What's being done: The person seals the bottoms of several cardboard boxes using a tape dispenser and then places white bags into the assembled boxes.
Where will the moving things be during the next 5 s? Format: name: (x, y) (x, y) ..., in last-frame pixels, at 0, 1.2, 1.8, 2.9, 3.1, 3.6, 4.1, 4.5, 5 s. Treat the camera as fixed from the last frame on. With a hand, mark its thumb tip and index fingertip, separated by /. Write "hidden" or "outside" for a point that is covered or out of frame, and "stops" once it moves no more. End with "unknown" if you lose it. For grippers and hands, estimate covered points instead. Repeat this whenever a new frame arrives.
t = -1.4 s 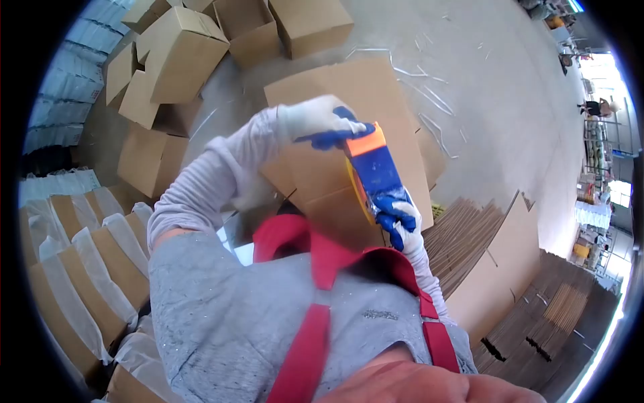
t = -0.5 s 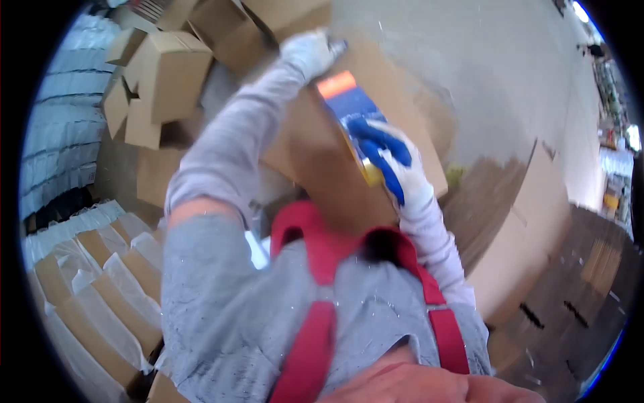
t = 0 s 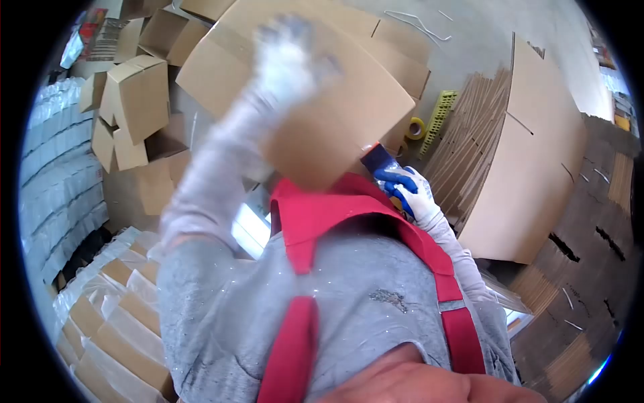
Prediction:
blue and orange tape dispenser: (384, 171) (292, 120) (368, 203) outside (425, 4) (402, 22) (394, 18) (405, 22) (334, 43)
brown cardboard box: (297, 91) (108, 42) stops
brown cardboard box: hidden (145, 47) (324, 95) (311, 29) (287, 71) (273, 94) (269, 90) (278, 79) (273, 93)
left hand: (328, 61)/(318, 27) (103, 123)/(127, 85) (325, 48)/(333, 29) (314, 150)/(303, 126) (227, 153)/(215, 128) (351, 200)/(347, 183) (289, 175)/(289, 167) (205, 26)/(182, 23) (183, 36)/(171, 28)
right hand: (393, 187)/(383, 176) (312, 142)/(308, 137) (374, 217)/(373, 208) outside (415, 38)/(414, 16) (390, 58)/(386, 36) (378, 58)/(376, 37) (375, 55)/(377, 36) (324, 91)/(312, 82)

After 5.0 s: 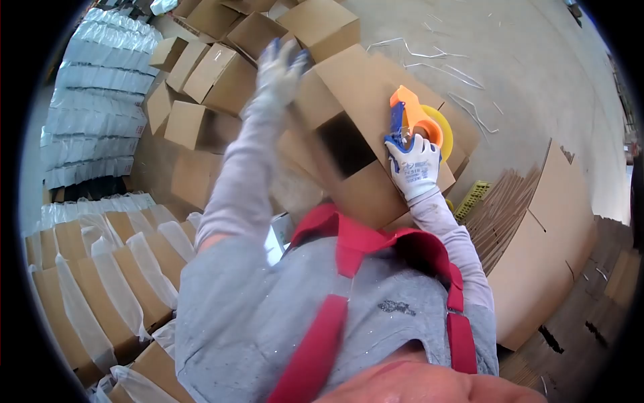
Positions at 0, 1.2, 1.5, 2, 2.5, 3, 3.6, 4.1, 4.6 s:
blue and orange tape dispenser: (416, 119) (348, 114) (358, 116) (348, 106) (365, 133) (422, 230) (421, 221) (298, 162) (403, 246)
brown cardboard box: (357, 141) (342, 129) (327, 117) (327, 117) (368, 137) (369, 143) (355, 125) (190, 99) (239, 118)
brown cardboard box: hidden hidden hidden hidden hidden hidden hidden (348, 114) (376, 145)
left hand: (302, 56)/(292, 42) (312, 55)/(307, 45) (338, 87)/(336, 101) (306, 52)/(299, 55) (347, 65)/(333, 62) (416, 184)/(427, 153) (319, 76)/(300, 71) (196, 57)/(187, 51) (399, 120)/(409, 105)
right hand: (395, 155)/(389, 144) (363, 153)/(353, 141) (373, 159)/(364, 143) (365, 135)/(354, 118) (385, 171)/(379, 155) (424, 244)/(419, 234) (412, 209)/(415, 208) (308, 174)/(301, 168) (402, 253)/(405, 248)

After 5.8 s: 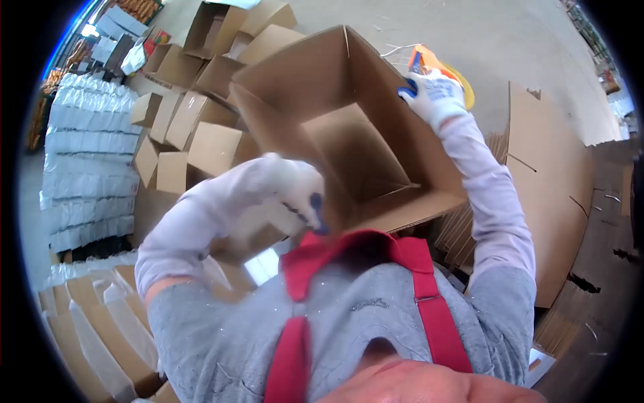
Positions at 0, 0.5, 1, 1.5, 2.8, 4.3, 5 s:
blue and orange tape dispenser: (439, 76) (415, 68) (409, 69) (368, 77) (340, 121) (413, 233) (384, 211)
brown cardboard box: (347, 136) (341, 135) (334, 123) (322, 135) (316, 120) (353, 131) (299, 140)
left hand: (313, 229)/(310, 211) (365, 180)/(352, 167) (294, 81)/(279, 74) (309, 135)/(312, 122) (315, 92)/(323, 111) (413, 199)/(429, 181) (216, 100)/(209, 93)
right hand: (401, 99)/(407, 87) (383, 83)/(389, 75) (373, 86)/(385, 80) (342, 101)/(346, 97) (359, 155)/(350, 147) (405, 228)/(403, 218) (342, 179)/(349, 182)

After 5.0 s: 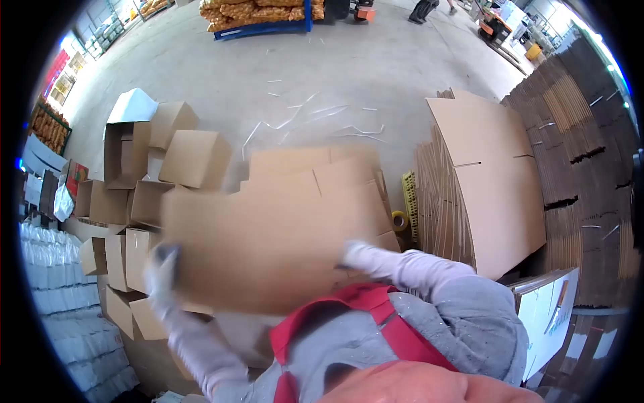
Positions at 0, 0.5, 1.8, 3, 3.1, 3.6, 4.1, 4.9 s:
blue and orange tape dispenser: (377, 274) (354, 271) (390, 182) (344, 164) (317, 183) (302, 203) (309, 241) (298, 245)
brown cardboard box: (262, 247) (158, 372) stops
brown cardboard box: (322, 186) (322, 186) (331, 220) (313, 251) (305, 260) (309, 252) (300, 260) (303, 247)
left hand: (172, 249)/(160, 242) (271, 210)/(261, 193) (313, 257)/(306, 246) (290, 258)/(273, 251) (279, 253)/(267, 243) (260, 196)/(240, 189) (248, 206)/(260, 216) (240, 221)/(236, 224)
right hand: (325, 267)/(330, 265) (357, 277)/(352, 273) (372, 218)/(370, 204) (317, 199)/(324, 191) (302, 229)/(306, 219) (321, 225)/(308, 218) (340, 263)/(328, 258) (323, 253)/(307, 249)

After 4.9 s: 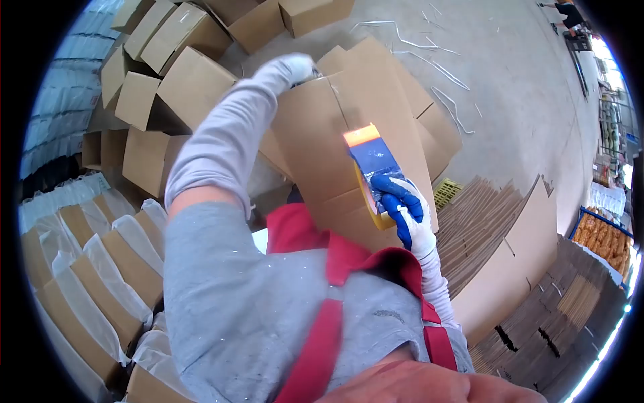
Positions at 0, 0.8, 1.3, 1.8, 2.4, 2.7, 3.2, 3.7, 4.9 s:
blue and orange tape dispenser: (374, 168) (395, 267) (390, 268) (261, 156) (365, 268) (390, 263) (528, 228) (454, 210) (472, 144)
brown cardboard box: (347, 156) (369, 185) (381, 184) (153, 87) (102, 61) stops
brown cardboard box: hidden hidden hidden (350, 125) (359, 142) (367, 140) (414, 216) (389, 177) (363, 173)
left hand: (317, 78)/(308, 76) (400, 168)/(405, 141) (361, 121)/(353, 101) (70, 79)/(58, 82) (383, 105)/(397, 91) (388, 96)/(397, 85) (394, 153)/(414, 145) (382, 208)/(406, 205) (326, 91)/(304, 55)
right hand: (389, 201)/(379, 181) (396, 279)/(394, 269) (386, 258)/(385, 253) (282, 170)/(273, 161) (365, 274)/(365, 267) (396, 273)/(394, 266) (513, 250)/(521, 236) (425, 232)/(433, 213) (434, 150)/(440, 138)

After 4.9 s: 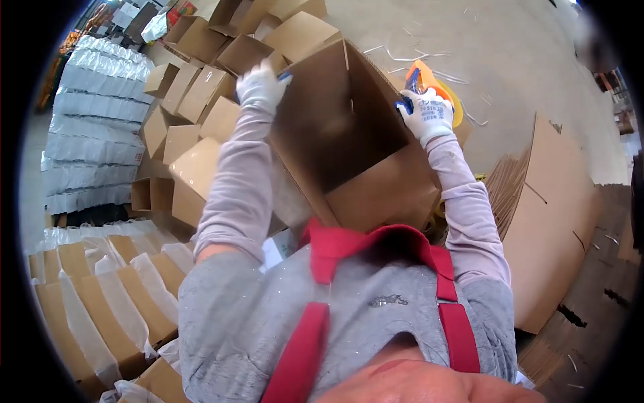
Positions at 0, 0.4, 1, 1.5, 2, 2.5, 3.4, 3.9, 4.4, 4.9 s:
blue and orange tape dispenser: (431, 89) (409, 85) (372, 101) (353, 127) (349, 127) (344, 121) (409, 243) (415, 222) (361, 191) (386, 253)
brown cardboard box: (352, 141) (349, 144) (354, 145) (343, 135) (343, 135) (356, 149) (357, 154) (359, 142) (183, 88) (183, 88)
brown cardboard box: hidden hidden hidden hidden hidden hidden hidden hidden (365, 119) (380, 140)
left hand: (307, 89)/(288, 71) (317, 152)/(312, 144) (335, 81)/(317, 71) (318, 79)/(314, 86) (331, 108)/(333, 110) (304, 87)/(294, 85) (414, 212)/(432, 190) (279, 94)/(272, 99) (328, 80)/(325, 72) (388, 110)/(391, 97)
right hand: (401, 105)/(404, 96) (371, 115)/(379, 107) (379, 134)/(371, 118) (367, 161)/(357, 147) (365, 156)/(354, 144) (354, 135)/(348, 126) (412, 233)/(409, 226) (383, 195)/(381, 189) (360, 195)/(357, 190) (387, 262)/(386, 258)

